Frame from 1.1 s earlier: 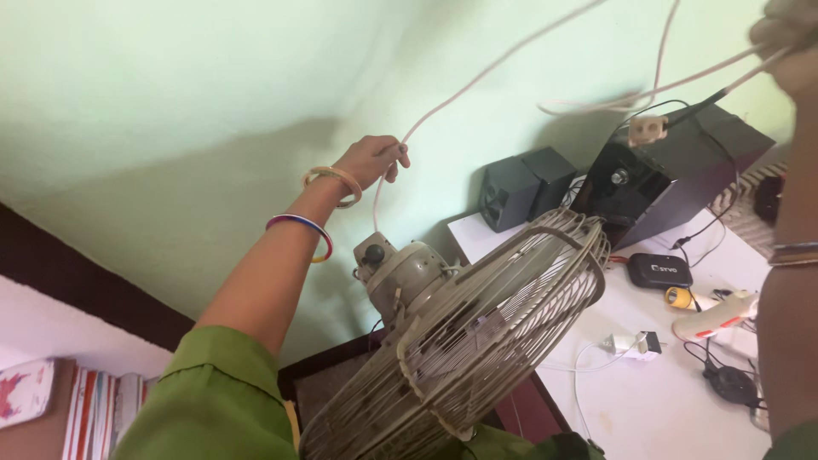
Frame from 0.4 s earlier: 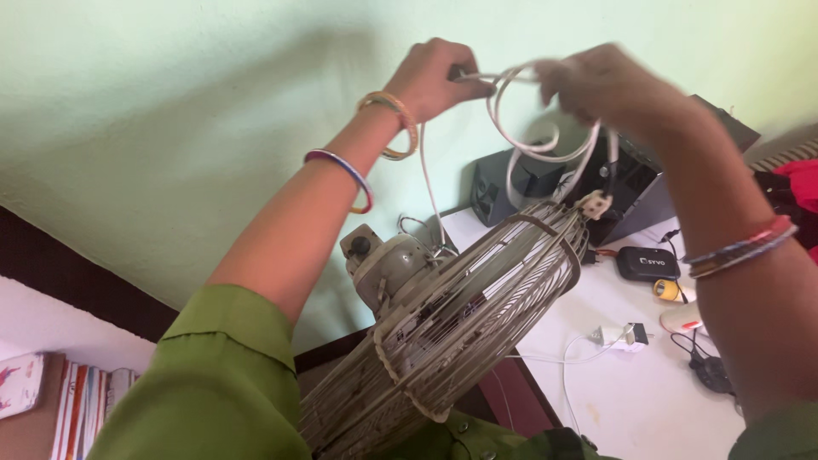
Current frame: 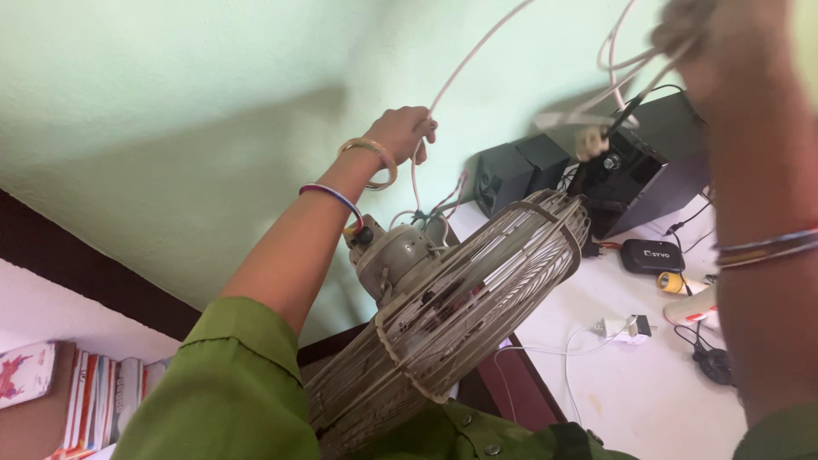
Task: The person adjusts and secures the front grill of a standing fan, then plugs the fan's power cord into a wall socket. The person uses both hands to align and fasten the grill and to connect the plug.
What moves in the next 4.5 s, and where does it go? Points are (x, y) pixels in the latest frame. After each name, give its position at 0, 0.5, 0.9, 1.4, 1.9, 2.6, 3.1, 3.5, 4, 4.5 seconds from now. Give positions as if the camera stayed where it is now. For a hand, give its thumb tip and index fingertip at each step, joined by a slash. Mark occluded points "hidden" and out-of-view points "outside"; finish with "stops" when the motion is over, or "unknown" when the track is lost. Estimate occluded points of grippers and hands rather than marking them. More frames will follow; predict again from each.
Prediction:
white power cord with plug: (620, 70) (516, 107) (495, 119) (437, 197) (405, 210) (405, 234) (404, 237) (407, 241) (411, 247) (410, 256)
left hand: (436, 122)/(434, 141) (474, 138)/(469, 150) (474, 130)/(476, 135) (421, 213)/(404, 143) (394, 221)/(358, 236) (383, 285)/(378, 252) (375, 274)/(360, 267) (367, 265)/(372, 263) (381, 271)/(381, 248) (389, 257)/(385, 260)
right hand: outside/(697, 5) (480, 127)/(479, 134) (484, 136)/(482, 133) (441, 196)/(433, 208) (423, 210)/(404, 203) (448, 224)/(431, 210) (458, 233)/(428, 211) (454, 234)/(444, 213) (453, 241)/(433, 212) (459, 245)/(454, 224)

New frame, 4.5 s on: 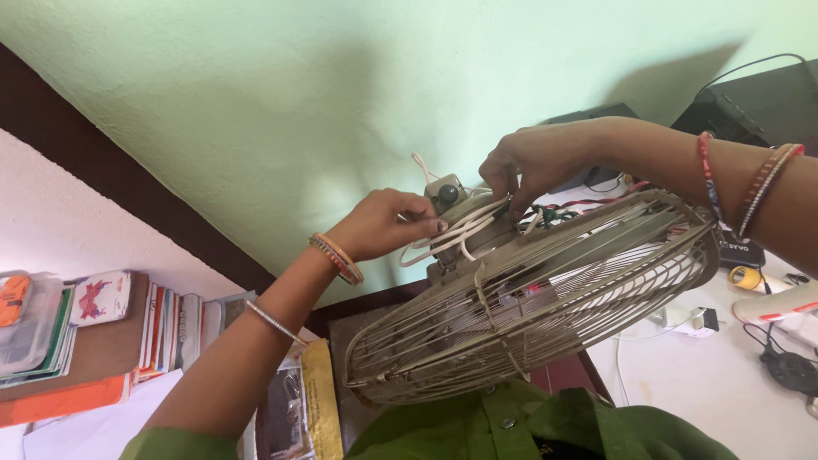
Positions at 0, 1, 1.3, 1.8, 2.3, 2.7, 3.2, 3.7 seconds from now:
white power cord with plug: (460, 230) (447, 237) (429, 242) (431, 246) (427, 249) (425, 252) (434, 257) (432, 260)
left hand: (439, 230)/(433, 233) (469, 222)/(473, 198) (447, 230)/(471, 202) (431, 253)/(477, 195) (405, 261)/(476, 196) (407, 259)/(465, 156) (407, 260)/(462, 175) (421, 231)/(470, 171)
right hand: (514, 223)/(510, 201) (475, 252)/(500, 211) (439, 244)/(494, 217) (444, 245)/(487, 215) (427, 248)/(503, 214) (428, 244)/(507, 222) (424, 257)/(508, 224) (431, 259)/(509, 233)

